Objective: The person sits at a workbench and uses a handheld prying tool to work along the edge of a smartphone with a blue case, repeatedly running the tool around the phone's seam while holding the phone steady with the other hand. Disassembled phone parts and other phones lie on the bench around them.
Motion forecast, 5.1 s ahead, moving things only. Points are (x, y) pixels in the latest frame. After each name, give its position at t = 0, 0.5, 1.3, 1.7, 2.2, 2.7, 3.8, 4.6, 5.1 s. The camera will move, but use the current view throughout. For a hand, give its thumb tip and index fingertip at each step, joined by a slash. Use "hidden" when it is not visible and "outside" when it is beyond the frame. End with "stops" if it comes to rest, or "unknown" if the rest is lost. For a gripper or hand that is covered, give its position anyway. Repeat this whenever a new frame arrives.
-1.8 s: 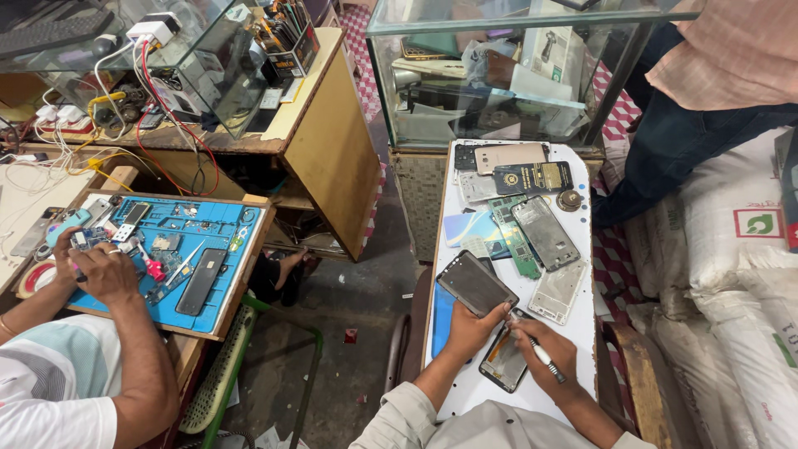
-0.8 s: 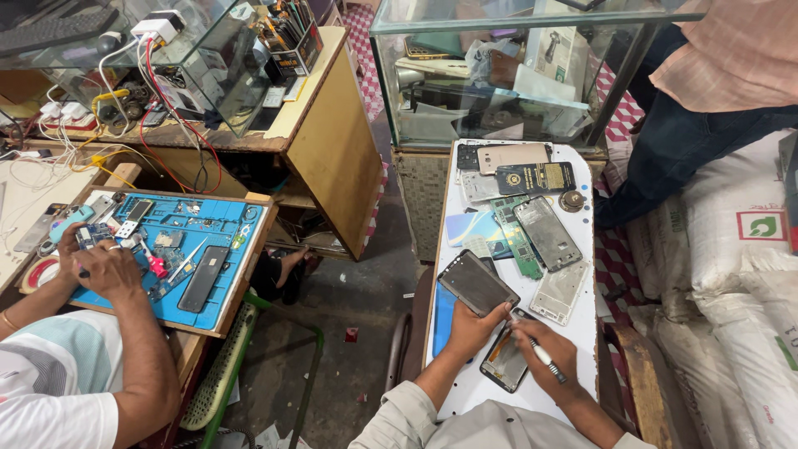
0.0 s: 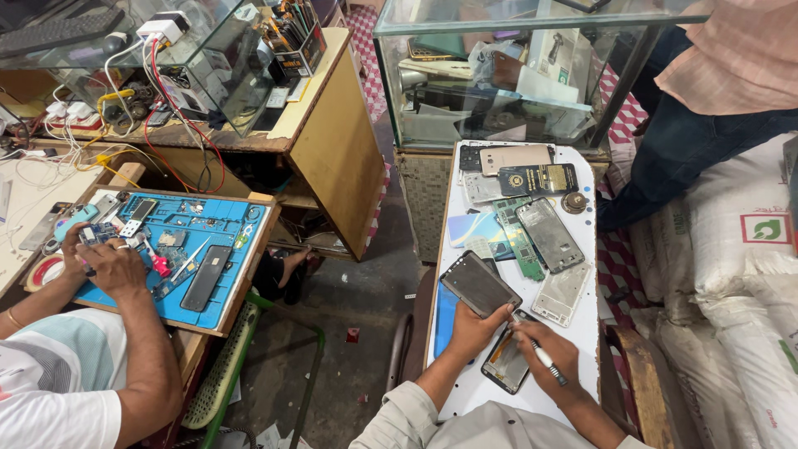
dark grey opened smartphone body: (480, 286) (472, 290) (459, 295) (458, 296) (463, 296) (463, 296) (503, 302) (506, 304) (510, 304)
white and black precision screwdriver: (544, 357) (542, 353) (534, 353) (524, 360) (533, 358) (549, 355) (550, 347) stops
left hand: (510, 306)/(508, 308) (503, 309)/(501, 304) (491, 313)/(488, 309) (491, 314)/(487, 311) (494, 314)/(491, 312) (495, 313)/(492, 312) (508, 319)/(500, 309) (510, 319)/(502, 308) (513, 317)/(506, 306)
right hand: (521, 337)/(518, 326) (522, 332)/(517, 324) (515, 336)/(515, 327) (504, 343)/(505, 333) (513, 339)/(513, 329) (531, 330)/(527, 322) (530, 323)/(532, 315) stops

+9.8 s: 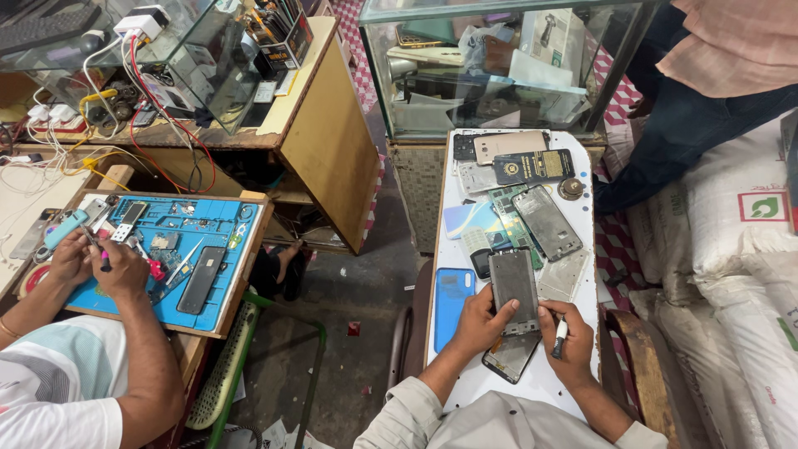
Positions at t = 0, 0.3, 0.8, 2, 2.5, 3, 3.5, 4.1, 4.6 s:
dark grey opened smartphone body: (514, 292) (513, 291) (514, 291) (513, 290) (510, 290) (502, 284) stops
white and black precision screwdriver: (561, 331) (562, 330) (561, 329) (560, 329) (569, 332) (555, 348) (560, 347) (553, 339) (546, 347)
left hand: (517, 302)/(510, 292) (517, 302)/(510, 292) (515, 302)/(509, 290) (515, 303)/(508, 289) (510, 300)/(507, 286) (502, 292)/(500, 281) stops
right hand: (539, 312)/(541, 305) (540, 311)/(541, 303) (543, 311)/(540, 303) (541, 312)/(541, 303) (555, 309)/(545, 302) (542, 323)/(520, 314) (550, 317)/(529, 312) (535, 317)/(527, 307) (526, 329)/(525, 316)

